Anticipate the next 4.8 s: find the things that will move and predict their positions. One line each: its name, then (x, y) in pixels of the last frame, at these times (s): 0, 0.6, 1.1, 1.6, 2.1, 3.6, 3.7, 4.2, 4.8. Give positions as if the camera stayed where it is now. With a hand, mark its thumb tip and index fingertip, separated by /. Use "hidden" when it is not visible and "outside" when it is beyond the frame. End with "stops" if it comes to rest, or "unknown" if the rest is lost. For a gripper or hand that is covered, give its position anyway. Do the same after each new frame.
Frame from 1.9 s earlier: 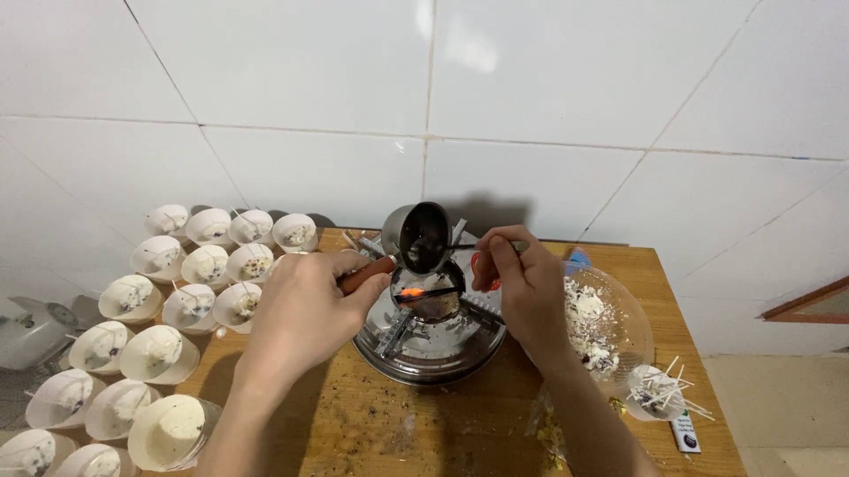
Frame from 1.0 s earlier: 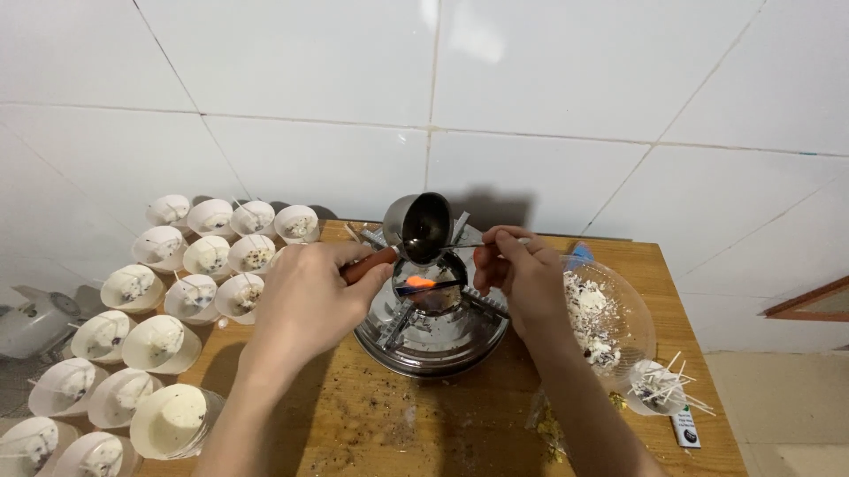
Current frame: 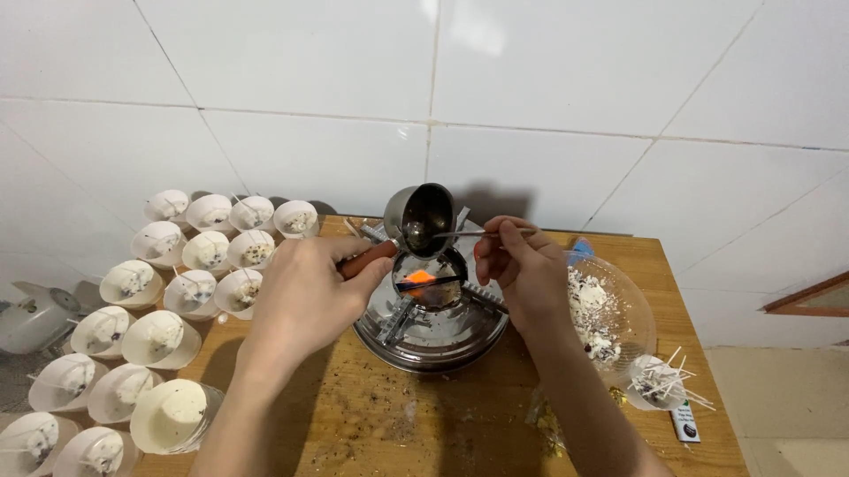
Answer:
small steel pot with wooden handle: (421, 220) (425, 217) (441, 223) (440, 225) (440, 226) (431, 223) (431, 221) (439, 230) (437, 226)
metal spoon: (464, 235) (468, 238) (482, 229) (480, 240) (480, 238) (478, 238) (477, 240) (487, 221) (480, 235)
left hand: (381, 271)/(381, 263) (381, 268)/(382, 261) (393, 258)/(399, 255) (395, 264)/(397, 256) (393, 268)/(394, 256) (390, 274)/(383, 255) (387, 273)/(382, 256) (388, 267)/(389, 258) (381, 271)/(385, 264)
right hand: (509, 223)/(490, 229) (513, 226)/(495, 232) (522, 224)/(498, 236) (503, 233)/(488, 248) (509, 233)/(493, 250) (519, 226)/(503, 235) (518, 228)/(502, 234) (539, 221)/(512, 228) (527, 221)/(511, 228)

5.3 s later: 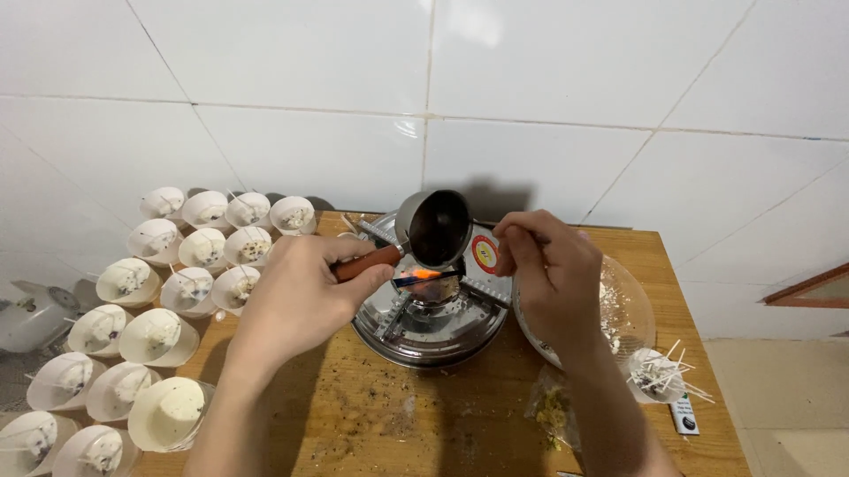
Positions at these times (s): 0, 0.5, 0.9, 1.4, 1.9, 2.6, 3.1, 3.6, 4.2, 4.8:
small steel pot with wooden handle: (434, 228) (432, 222) (430, 223) (432, 220) (430, 223) (435, 224) (442, 233) (443, 238) (444, 224) (447, 281)
metal spoon: (483, 224) (476, 223) (477, 226) (476, 218) (476, 234) (486, 236) (481, 232) (489, 232) (492, 215) (475, 270)
left hand: (379, 273)/(380, 263) (376, 270)/(378, 262) (379, 270)/(379, 259) (377, 266)/(379, 262) (376, 269)/(379, 262) (377, 262)/(387, 267) (383, 267)/(391, 271) (384, 273)/(392, 268) (389, 264)/(397, 258) (374, 332)/(391, 339)
right hand: (513, 222)/(493, 235) (524, 212)/(503, 221) (505, 228)/(488, 241) (526, 209)/(506, 215) (518, 218)/(499, 232) (526, 224)/(506, 243) (504, 227)/(483, 251) (520, 226)/(502, 244) (544, 207)/(520, 219) (507, 254)/(491, 278)

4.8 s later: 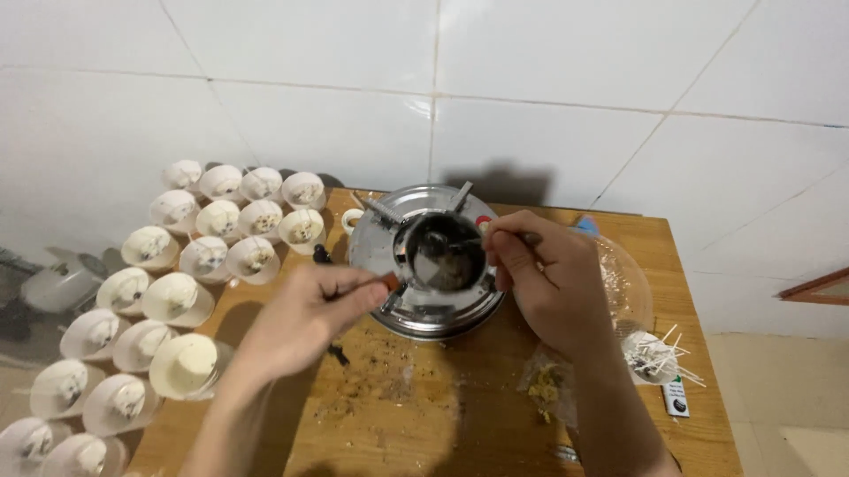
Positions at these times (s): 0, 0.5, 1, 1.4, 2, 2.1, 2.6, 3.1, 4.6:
small steel pot with wooden handle: (444, 254) (418, 352) (399, 399) (404, 399) (365, 391) (344, 381) stops
metal spoon: (467, 241) (424, 346) (403, 396) (405, 397) (363, 413) stops
white paper cup: (184, 366) (184, 366) (184, 366) (184, 366) (184, 366) (184, 366) (184, 366) (184, 366) outside
left hand: (375, 300)/(392, 308) (380, 410)/(389, 422) (376, 458)/(388, 472) (382, 462)/(391, 466) (330, 448)/(317, 433) (317, 442)/(303, 428) (185, 424)/(180, 377) (155, 401)/(160, 388) outside
right hand: (501, 229)/(485, 251) (429, 333)/(433, 358) (402, 374)/(416, 399) (405, 391)/(403, 398) (560, 476)/(541, 426) outside/(544, 431) (579, 476)/(566, 443) outside/(605, 452) (697, 373)/(696, 359)

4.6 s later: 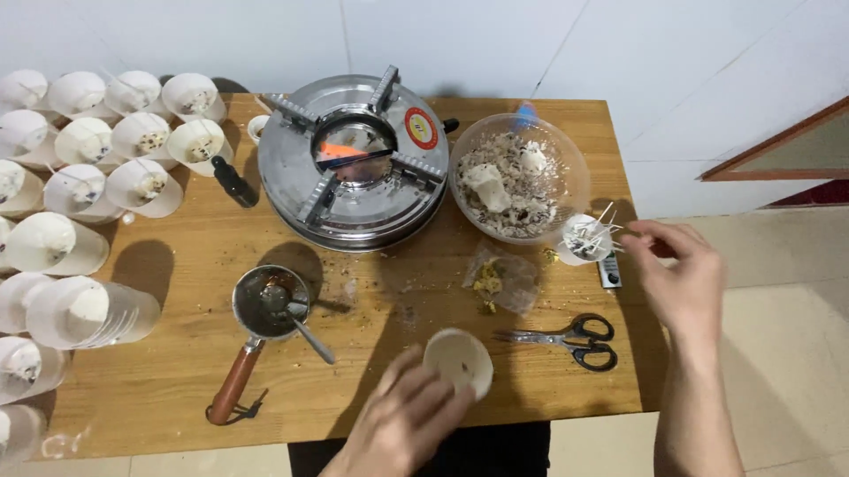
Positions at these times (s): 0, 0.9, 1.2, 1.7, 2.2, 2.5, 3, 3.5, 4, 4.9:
metal spoon: (302, 329) (302, 329) (302, 329) (302, 329) (302, 329) (302, 329) (302, 329) (302, 329) (302, 329) (307, 292)
white paper cup: (458, 363) (448, 328) (446, 328) (445, 329) (441, 330) (440, 328) (443, 329) (443, 329) (416, 341) (416, 341)
candle wick with metal tab: hidden (605, 228) (543, 281) (433, 327) (429, 322) (427, 320) (426, 321) (426, 325) (399, 345) (399, 345)
left hand: (463, 463)/(466, 394) (403, 368)/(434, 356) (401, 370)/(421, 332) (456, 365)/(430, 306) (447, 356)/(425, 304) (448, 354)/(423, 304) (447, 352)/(430, 310) (442, 351)/(428, 309) (254, 401)/(240, 389) (251, 358)/(277, 375)
right hand: (628, 241)/(628, 228) (630, 230)/(631, 227) (586, 292)/(585, 278) (452, 328)/(447, 321) (446, 331)/(438, 321) (442, 333)/(442, 323) (447, 331)/(441, 321) (452, 327)/(446, 320) (459, 318)/(457, 306) (436, 349)/(432, 337)

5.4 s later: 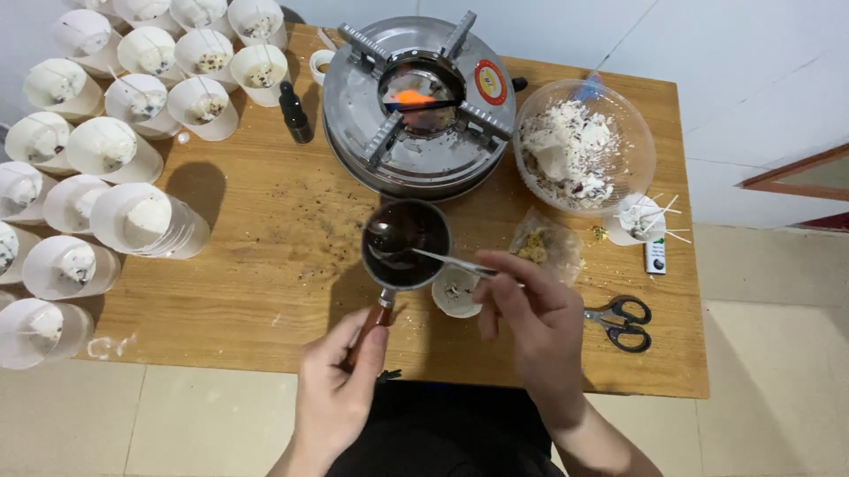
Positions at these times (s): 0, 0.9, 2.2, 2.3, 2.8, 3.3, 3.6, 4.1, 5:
small steel pot with wooden handle: (406, 244) (452, 250) (488, 258) (489, 259) (491, 273) (486, 281) (484, 285) (495, 283) (498, 279)
metal spoon: (431, 254) (508, 257) (543, 269) (545, 270) (548, 285) (542, 292) (544, 298) (533, 283) (531, 293)
left hand: (383, 332)/(396, 311) (414, 326)/(422, 321) (437, 333)/(434, 321) (438, 335)/(437, 324) (436, 350)/(436, 335) (429, 357)/(428, 341) (427, 360)/(427, 345) (438, 354)/(441, 339) (437, 338)/(437, 325)
right hand: (498, 279)/(477, 259) (563, 286)/(536, 275) (598, 302)/(573, 286) (600, 307)/(576, 288) (609, 326)/(579, 306) (601, 333)/(572, 314) (602, 342)/(572, 318) (589, 297)/(558, 289) (593, 309)/(566, 302)

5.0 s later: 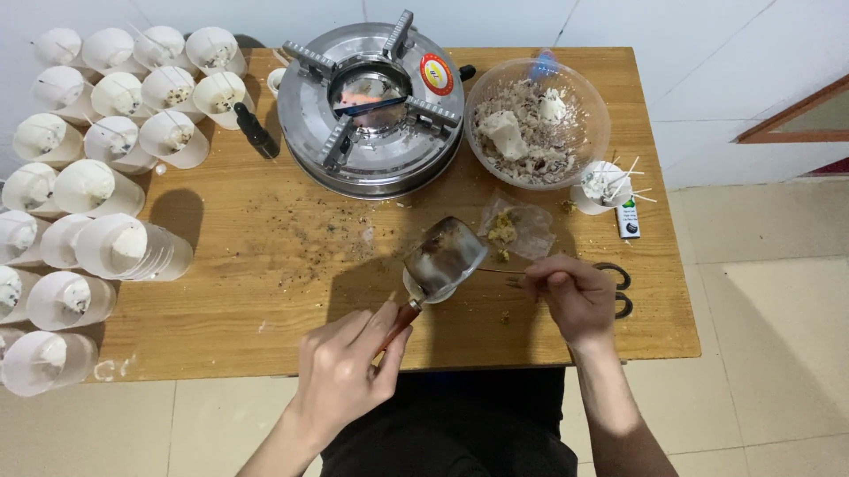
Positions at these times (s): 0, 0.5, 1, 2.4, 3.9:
small steel pot with wooden handle: (444, 257) (442, 254) (436, 253) (236, 252) (248, 247)
metal spoon: (495, 270) (493, 274) (463, 266) (275, 254) (282, 264)
left hand: (401, 323)/(398, 310) (399, 323)/(396, 310) (397, 328)/(395, 313) (230, 325)/(259, 328) (507, 335)/(505, 307)
right hand: (556, 277)/(533, 274) (559, 279)/(538, 281) (550, 280)/(532, 281) (571, 280)/(563, 270) (521, 338)/(527, 336)

